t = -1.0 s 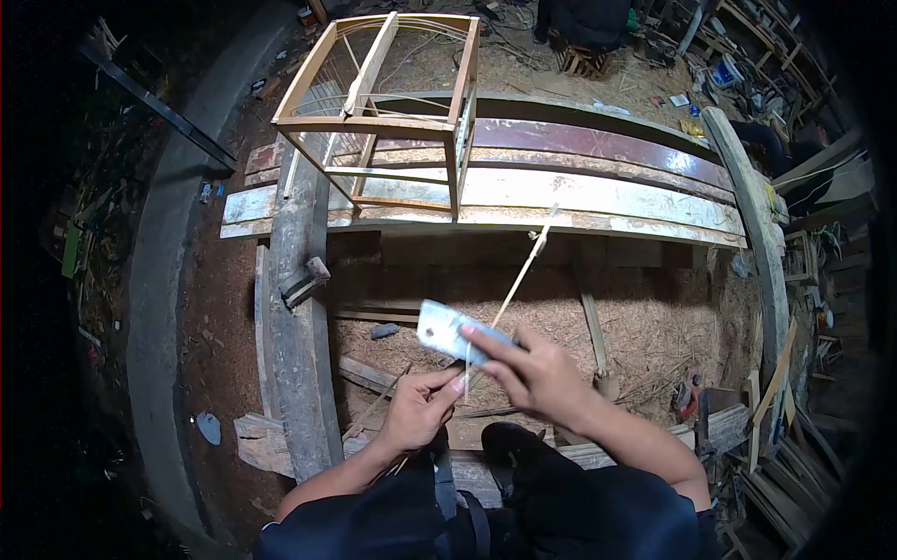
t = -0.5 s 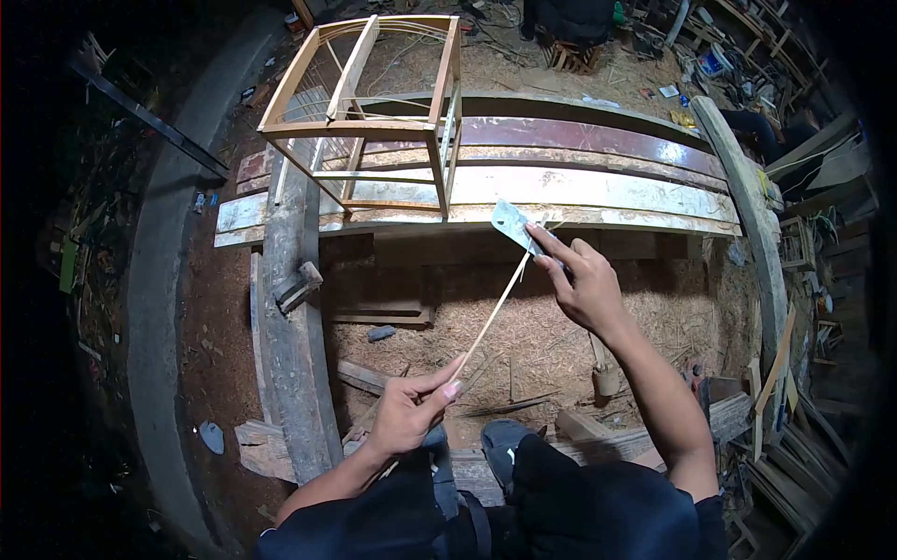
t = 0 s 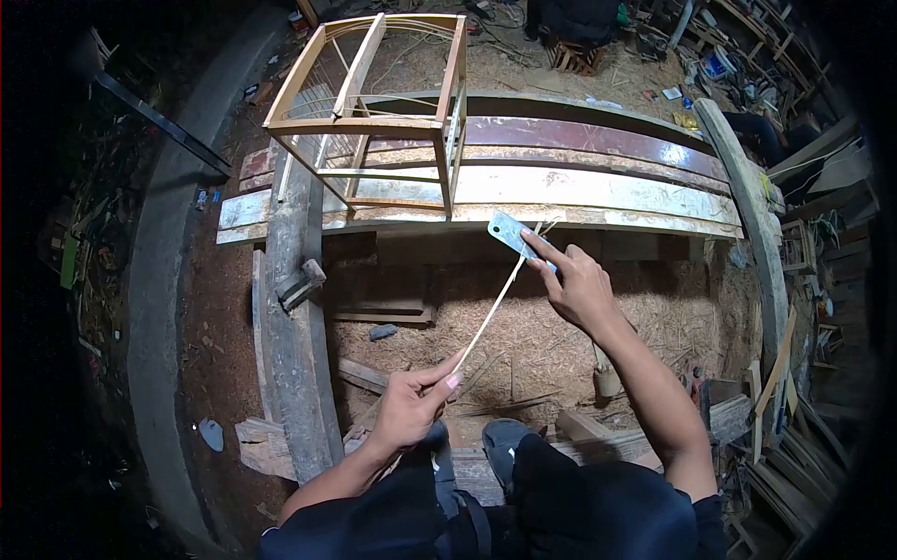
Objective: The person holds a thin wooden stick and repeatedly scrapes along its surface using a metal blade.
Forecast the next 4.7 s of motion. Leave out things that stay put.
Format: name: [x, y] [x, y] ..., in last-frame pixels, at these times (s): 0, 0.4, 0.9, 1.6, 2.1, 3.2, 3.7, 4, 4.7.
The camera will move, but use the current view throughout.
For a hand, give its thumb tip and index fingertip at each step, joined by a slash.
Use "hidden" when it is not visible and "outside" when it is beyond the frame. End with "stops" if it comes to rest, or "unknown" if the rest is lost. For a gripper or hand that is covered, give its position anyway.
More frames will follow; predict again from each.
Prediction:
thin wooden stick: [496, 304] [505, 303] [528, 310] [512, 291] [499, 289] [512, 308] [500, 301] [491, 296] [485, 297]
metal cleaver with dark handle: [528, 245] [594, 220] [603, 240] [466, 322] [453, 365] [584, 210] [519, 268] [466, 350] [459, 357]
left hand: [457, 381]/[462, 354] [453, 389]/[458, 364] [462, 395]/[475, 369] [451, 386]/[464, 370] [444, 386]/[432, 391] [446, 400]/[467, 370] [446, 390]/[467, 360] [439, 387]/[455, 356] [438, 379]/[436, 391]
right hand: [540, 265]/[528, 234] [591, 227]/[586, 210] [584, 219]/[581, 207] [485, 357]/[467, 314] [470, 394]/[444, 357] [590, 229]/[584, 194] [525, 295]/[517, 252] [483, 380]/[456, 349] [469, 386]/[445, 350]

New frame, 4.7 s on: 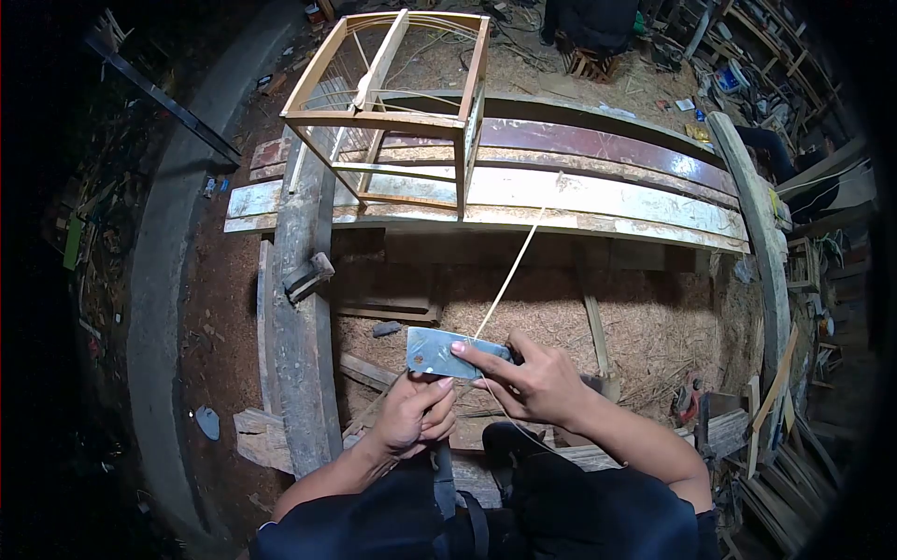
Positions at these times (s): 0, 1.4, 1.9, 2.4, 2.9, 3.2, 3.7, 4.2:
thin wooden stick: [498, 300] [523, 294] [532, 321] [519, 303] [518, 295] [510, 297] [500, 303] [505, 305]
metal cleaver with dark handle: [469, 358] [477, 367] [616, 235] [543, 274] [501, 333] [507, 320] [471, 369] [473, 366]
left hand: [446, 379]/[444, 391] [453, 393]/[472, 363] [456, 400]/[481, 378] [465, 387]/[483, 359] [460, 382]/[474, 356] [459, 387]/[474, 349] [459, 386]/[461, 371] [456, 389]/[466, 354]
right hand: [478, 387]/[456, 350] [495, 397]/[468, 362] [614, 226]/[614, 196] [539, 298]/[542, 252] [501, 365]/[494, 323] [504, 360]/[498, 319] [483, 401]/[459, 362] [488, 397]/[467, 363]

